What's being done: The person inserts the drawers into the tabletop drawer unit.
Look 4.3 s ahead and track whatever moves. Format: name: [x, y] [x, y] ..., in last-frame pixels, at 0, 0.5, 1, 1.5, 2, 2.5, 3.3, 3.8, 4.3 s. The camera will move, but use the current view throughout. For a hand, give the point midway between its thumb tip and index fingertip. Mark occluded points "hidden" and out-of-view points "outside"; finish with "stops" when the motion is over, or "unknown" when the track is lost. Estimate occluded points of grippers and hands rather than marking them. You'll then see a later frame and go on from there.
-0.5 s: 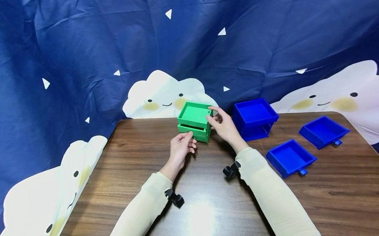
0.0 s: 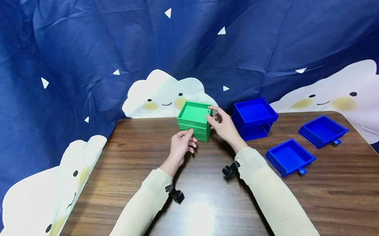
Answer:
left hand: [198, 132] [198, 131] [198, 131] [199, 134] [201, 137] [208, 142] [217, 143] [222, 142] [228, 139]
right hand: [211, 112] [211, 112] [211, 111] [217, 112] [220, 119] [226, 123] [233, 130] [239, 134] [249, 137]

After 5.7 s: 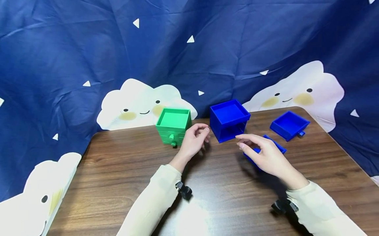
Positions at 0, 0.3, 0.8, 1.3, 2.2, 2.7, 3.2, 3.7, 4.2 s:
blue plastic drawer: [257, 151] [257, 151] [257, 151] [257, 151] [257, 151] [257, 151] [257, 151] [257, 151] [267, 148]
left hand: [213, 128] [214, 125] [215, 120] [216, 118] [220, 113] stops
right hand: [242, 141] [250, 142] [259, 144] [266, 147] [278, 153] [283, 155] [285, 158] [285, 162] [281, 162]

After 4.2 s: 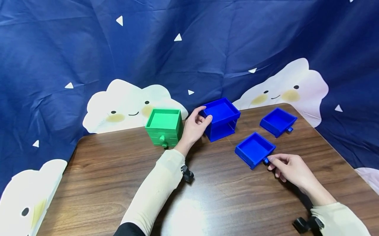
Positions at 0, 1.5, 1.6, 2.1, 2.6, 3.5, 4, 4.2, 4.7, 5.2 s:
blue plastic drawer: [255, 150] [255, 150] [255, 151] [253, 149] [248, 148] [240, 145] [236, 143] [236, 143] [232, 142] [230, 140]
right hand: [271, 159] [267, 162] [267, 162] [263, 161] [259, 159] [251, 155] [247, 153] [246, 153] [243, 152] [240, 151]

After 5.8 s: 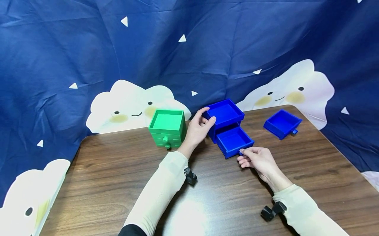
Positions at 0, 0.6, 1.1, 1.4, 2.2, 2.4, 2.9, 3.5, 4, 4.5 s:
blue plastic drawer: [234, 142] [233, 141] [231, 139] [230, 138] [228, 136] [228, 135] [227, 134] stops
right hand: [243, 152] [242, 151] [240, 150] [239, 148] [236, 144] [235, 143] [232, 139] stops

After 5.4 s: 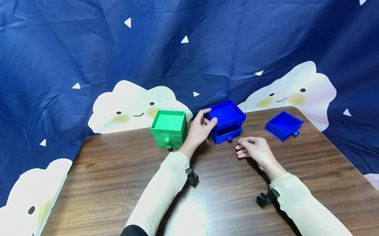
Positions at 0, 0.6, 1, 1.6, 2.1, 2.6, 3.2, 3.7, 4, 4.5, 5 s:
right hand: [242, 141] [247, 142] [249, 141] [255, 141] [260, 141] [268, 140] [277, 140] [284, 139] [287, 138] [293, 136] [297, 135]

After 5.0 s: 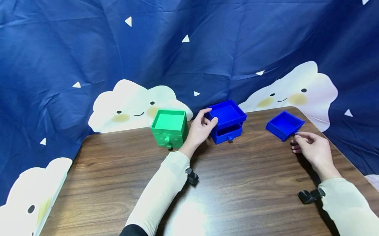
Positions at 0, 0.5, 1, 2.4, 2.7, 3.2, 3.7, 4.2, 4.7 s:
blue plastic drawer: [285, 125] [285, 125] [285, 125] [285, 127] [285, 128] [283, 129] [279, 132] [275, 135] [270, 137]
right hand: [298, 135] [301, 133] [300, 132] [296, 133] [295, 135] [293, 138] [290, 140] [287, 144] [281, 147]

